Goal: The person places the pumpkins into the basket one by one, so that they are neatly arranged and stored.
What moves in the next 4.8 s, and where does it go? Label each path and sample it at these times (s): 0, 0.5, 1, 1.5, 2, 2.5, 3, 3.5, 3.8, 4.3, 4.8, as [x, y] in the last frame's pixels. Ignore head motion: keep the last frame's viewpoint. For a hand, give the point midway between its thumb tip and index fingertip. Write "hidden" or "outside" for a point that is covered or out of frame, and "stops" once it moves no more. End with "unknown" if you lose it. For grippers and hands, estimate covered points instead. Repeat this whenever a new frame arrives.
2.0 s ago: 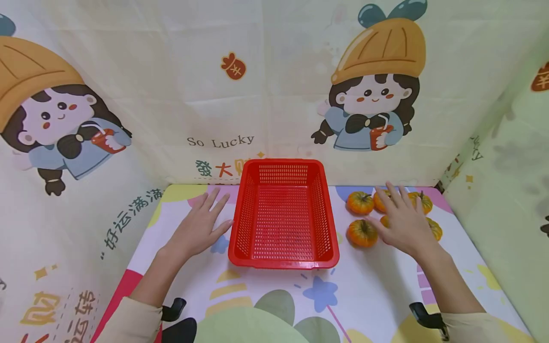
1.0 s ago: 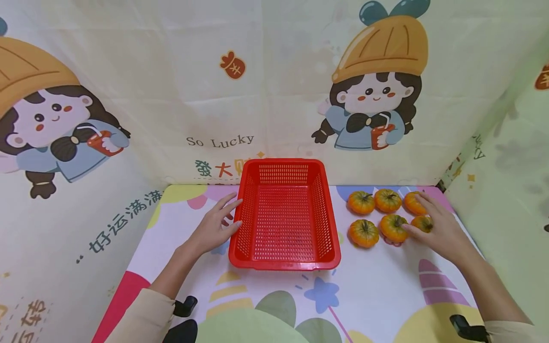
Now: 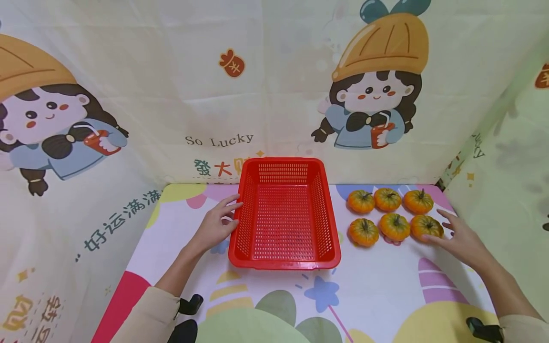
small orange pumpkin: [426, 228] [426, 228] [427, 228] [427, 229] [433, 223] [423, 209] [397, 197] [371, 189] [352, 183] [324, 175] [299, 169]
right hand: [434, 225] [435, 228] [431, 228] [432, 228] [434, 223] [422, 209] [398, 196] [371, 188] [352, 183] [323, 175] [298, 168]

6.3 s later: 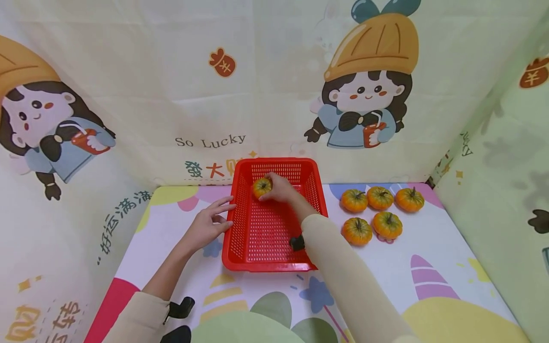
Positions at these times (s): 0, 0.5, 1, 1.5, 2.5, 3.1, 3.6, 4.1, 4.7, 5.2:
right hand: [261, 188] [258, 188] [259, 189] [261, 187] [296, 164] [333, 179] [373, 200] [393, 217] [390, 224] [388, 225]

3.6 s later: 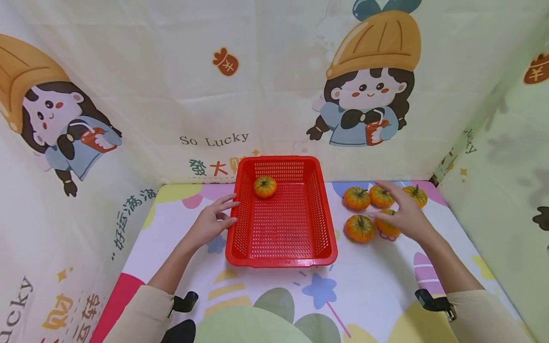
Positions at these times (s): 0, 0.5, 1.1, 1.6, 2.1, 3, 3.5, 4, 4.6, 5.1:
small orange pumpkin: [388, 224] [388, 224] [389, 223] [390, 223] [393, 220] [382, 197] [361, 186] [342, 176] [318, 168] [299, 167]
right hand: [374, 198] [396, 214] [393, 221] [391, 223] [394, 220] [382, 198] [362, 187] [342, 177] [316, 168] [297, 165]

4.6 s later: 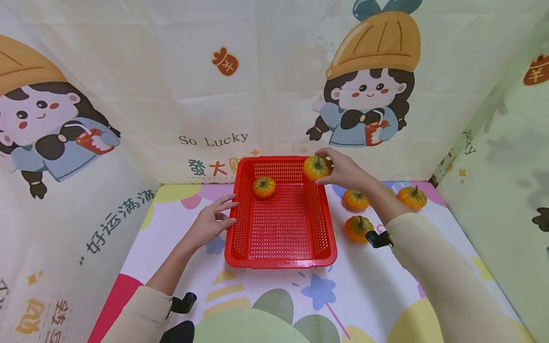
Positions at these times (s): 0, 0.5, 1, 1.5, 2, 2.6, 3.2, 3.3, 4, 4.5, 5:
small orange pumpkin: [317, 169] [298, 167] [293, 171] [290, 175] [289, 183] stops
right hand: [316, 168] [297, 165] [291, 169] [289, 174] [288, 182] [287, 185] [288, 178] [290, 172] [298, 158] [322, 184] [348, 207]

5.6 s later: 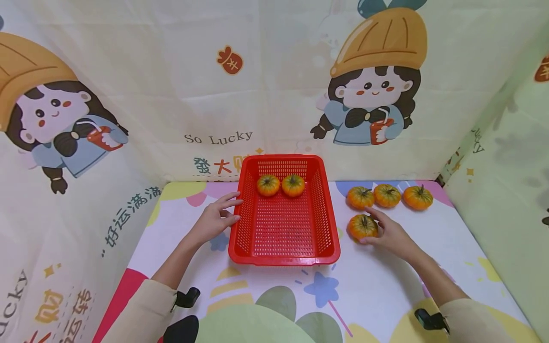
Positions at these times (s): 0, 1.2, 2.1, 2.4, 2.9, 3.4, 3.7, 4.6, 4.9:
small orange pumpkin: [362, 228] [362, 216] [324, 189] [312, 186] [294, 179] [278, 186] [273, 190] [271, 208] [268, 208]
right hand: [365, 225] [363, 217] [324, 190] [310, 187] [291, 181] [276, 187] [271, 192] [268, 208] [265, 209]

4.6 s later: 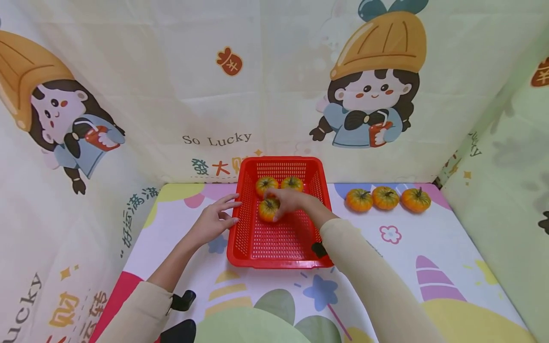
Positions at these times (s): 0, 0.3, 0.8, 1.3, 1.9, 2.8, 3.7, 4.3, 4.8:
right hand: [267, 210] [263, 211] [262, 211] [263, 209] [273, 201] [329, 191] [356, 191] [355, 195] [357, 198]

